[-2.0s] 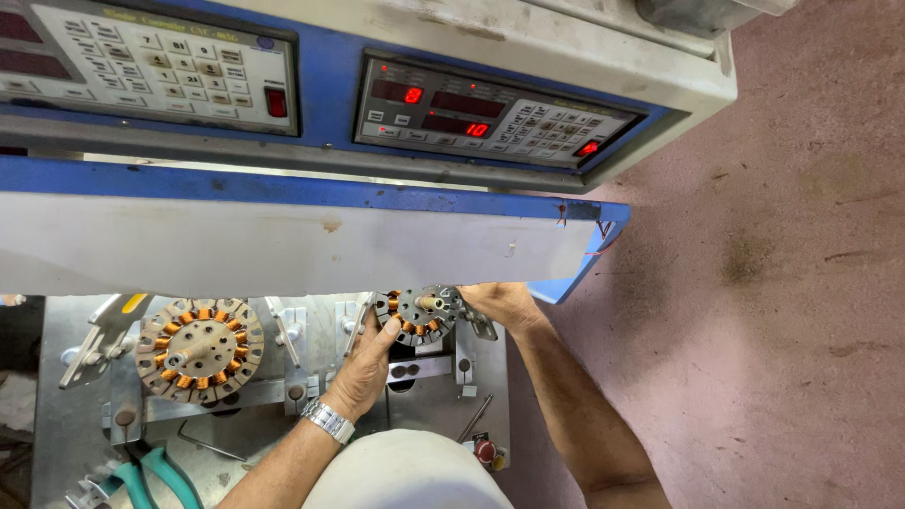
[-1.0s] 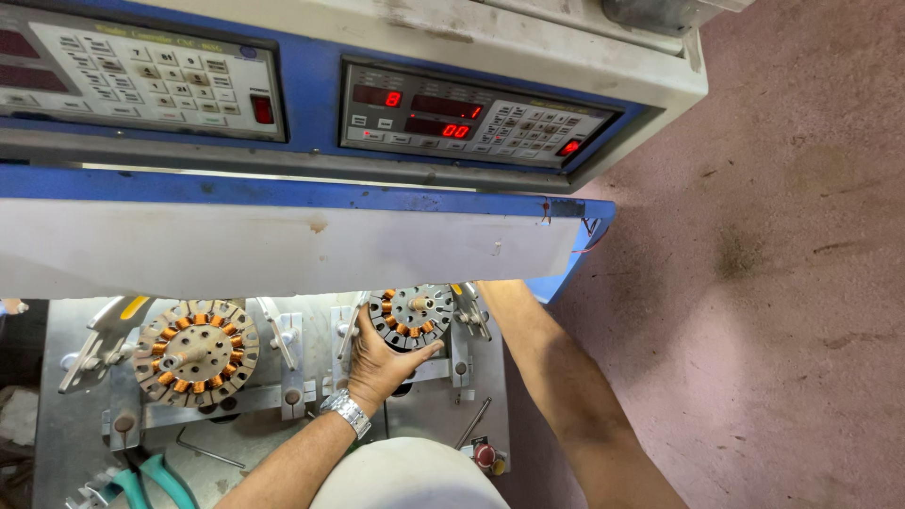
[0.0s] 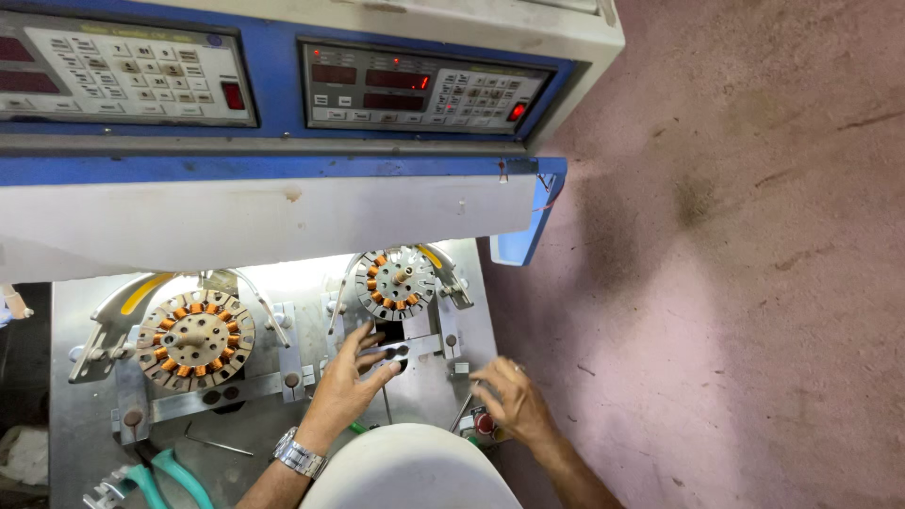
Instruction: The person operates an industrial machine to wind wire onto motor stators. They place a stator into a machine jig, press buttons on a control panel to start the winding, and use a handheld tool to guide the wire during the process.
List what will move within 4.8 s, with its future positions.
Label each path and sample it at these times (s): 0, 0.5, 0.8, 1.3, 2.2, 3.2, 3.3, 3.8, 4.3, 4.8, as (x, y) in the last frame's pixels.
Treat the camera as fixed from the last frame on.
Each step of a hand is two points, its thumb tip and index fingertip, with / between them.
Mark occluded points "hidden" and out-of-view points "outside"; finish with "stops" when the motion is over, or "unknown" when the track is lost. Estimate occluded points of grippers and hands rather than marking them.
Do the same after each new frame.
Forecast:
left hand: (395, 368)/(367, 323) (390, 395)/(376, 353) (371, 407)/(360, 367) (359, 405)/(352, 369) (361, 365)/(359, 337) (365, 361)/(364, 336) (366, 362)/(364, 337) (366, 361)/(363, 334) (366, 361)/(360, 331) (368, 360)/(358, 324)
right hand: (473, 388)/(473, 377) (479, 428)/(489, 408) (474, 440)/(496, 404) (468, 443)/(493, 400) (456, 408)/(465, 386) (457, 414)/(467, 407) stops

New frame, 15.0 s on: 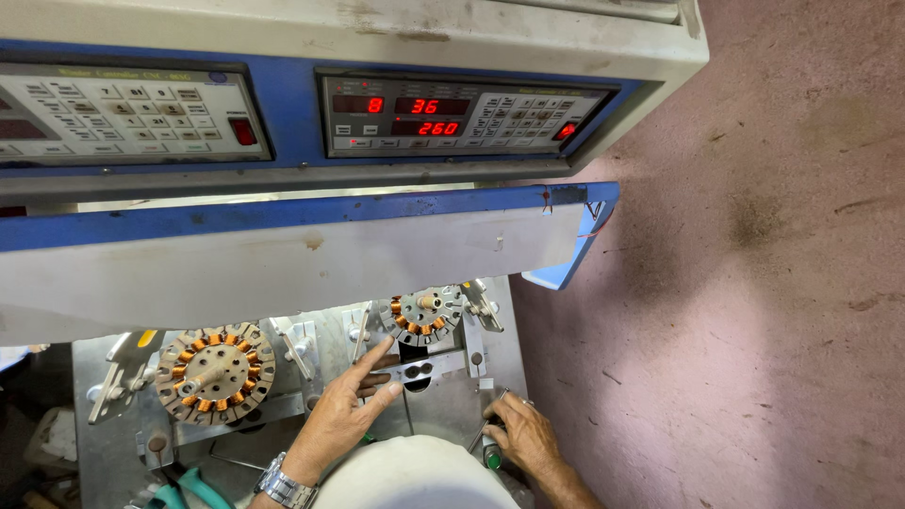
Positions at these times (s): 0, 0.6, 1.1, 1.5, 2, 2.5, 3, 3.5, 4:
left hand: (398, 387)/(391, 336) (399, 384)/(390, 336) (399, 384)/(390, 336) (401, 385)/(390, 335) (402, 390)/(389, 337) (389, 409)/(388, 375) (382, 412)/(385, 376) (375, 408)/(379, 379) (376, 404)/(380, 378)
right hand: (483, 434)/(490, 420) (482, 437)/(488, 421) (484, 437)/(490, 419) (487, 440)/(492, 416) (492, 447)/(506, 427) stops

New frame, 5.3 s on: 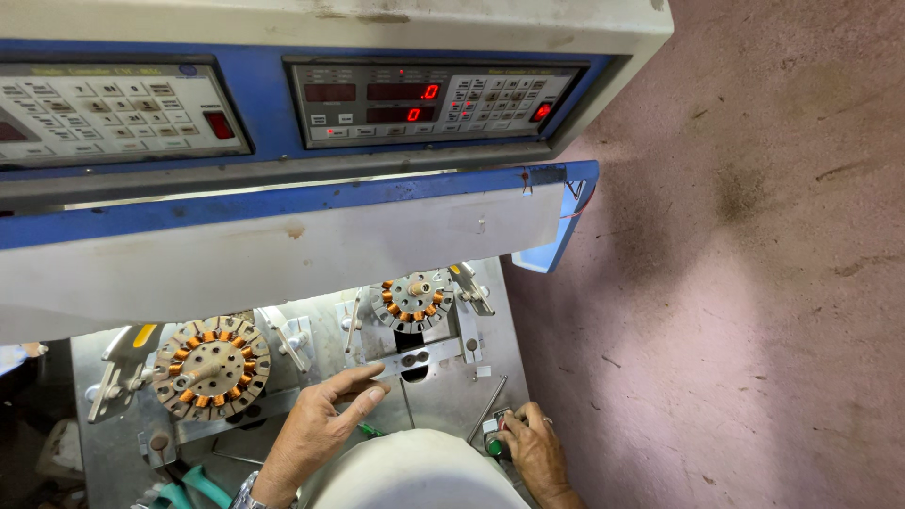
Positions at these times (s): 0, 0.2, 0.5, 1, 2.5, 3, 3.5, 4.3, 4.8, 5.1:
left hand: (377, 395)/(382, 368) (392, 395)/(395, 371) (394, 369)/(377, 334) (390, 321)/(366, 290) (401, 301)/(388, 289) (366, 295)/(389, 286) (377, 298)/(392, 293) (406, 307)/(389, 292) (403, 316)/(387, 304) (400, 320)/(376, 291)
right hand: (496, 434)/(504, 411) (498, 421)/(505, 405) (503, 290)/(503, 278) (456, 230)/(465, 210) (462, 245)/(458, 233) (449, 263)/(447, 271) (418, 275)/(424, 262) (403, 274)/(407, 252) (438, 268)/(438, 269) (490, 347)/(491, 338)

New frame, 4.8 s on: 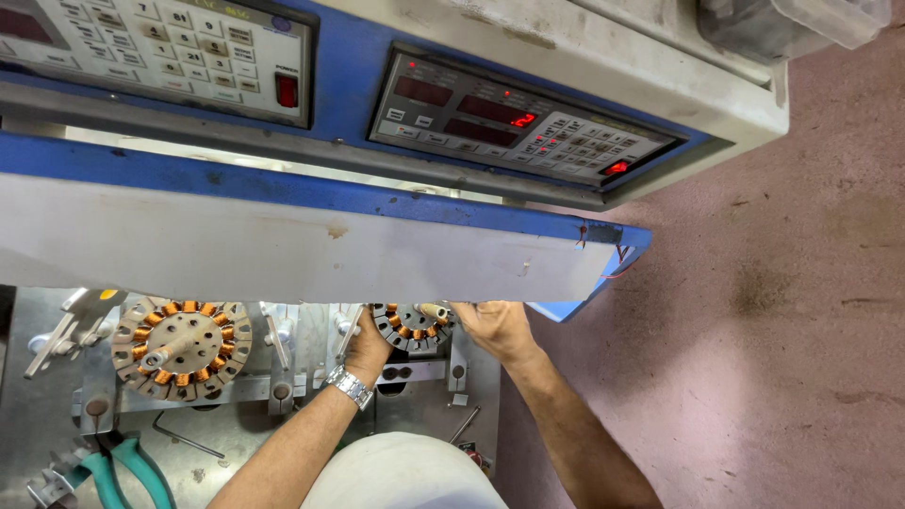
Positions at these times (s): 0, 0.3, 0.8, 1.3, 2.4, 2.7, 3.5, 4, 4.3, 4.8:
left hand: (386, 323)/(373, 308) (386, 330)/(368, 294) (392, 369)/(388, 336) (338, 439)/(346, 406) (351, 443)/(360, 412) (348, 425)/(356, 395) (351, 404)/(360, 377) (355, 398)/(364, 372) (382, 397)/(376, 353) (436, 376)/(368, 304)
right hand: (450, 295)/(449, 295) (486, 387)/(489, 379) (466, 469)/(476, 448) (462, 468)/(481, 454) (461, 484)/(495, 434) (467, 477)/(489, 437) (453, 472)/(464, 436) (457, 476)/(464, 441) (455, 473)/(468, 438) (504, 337)/(503, 315)

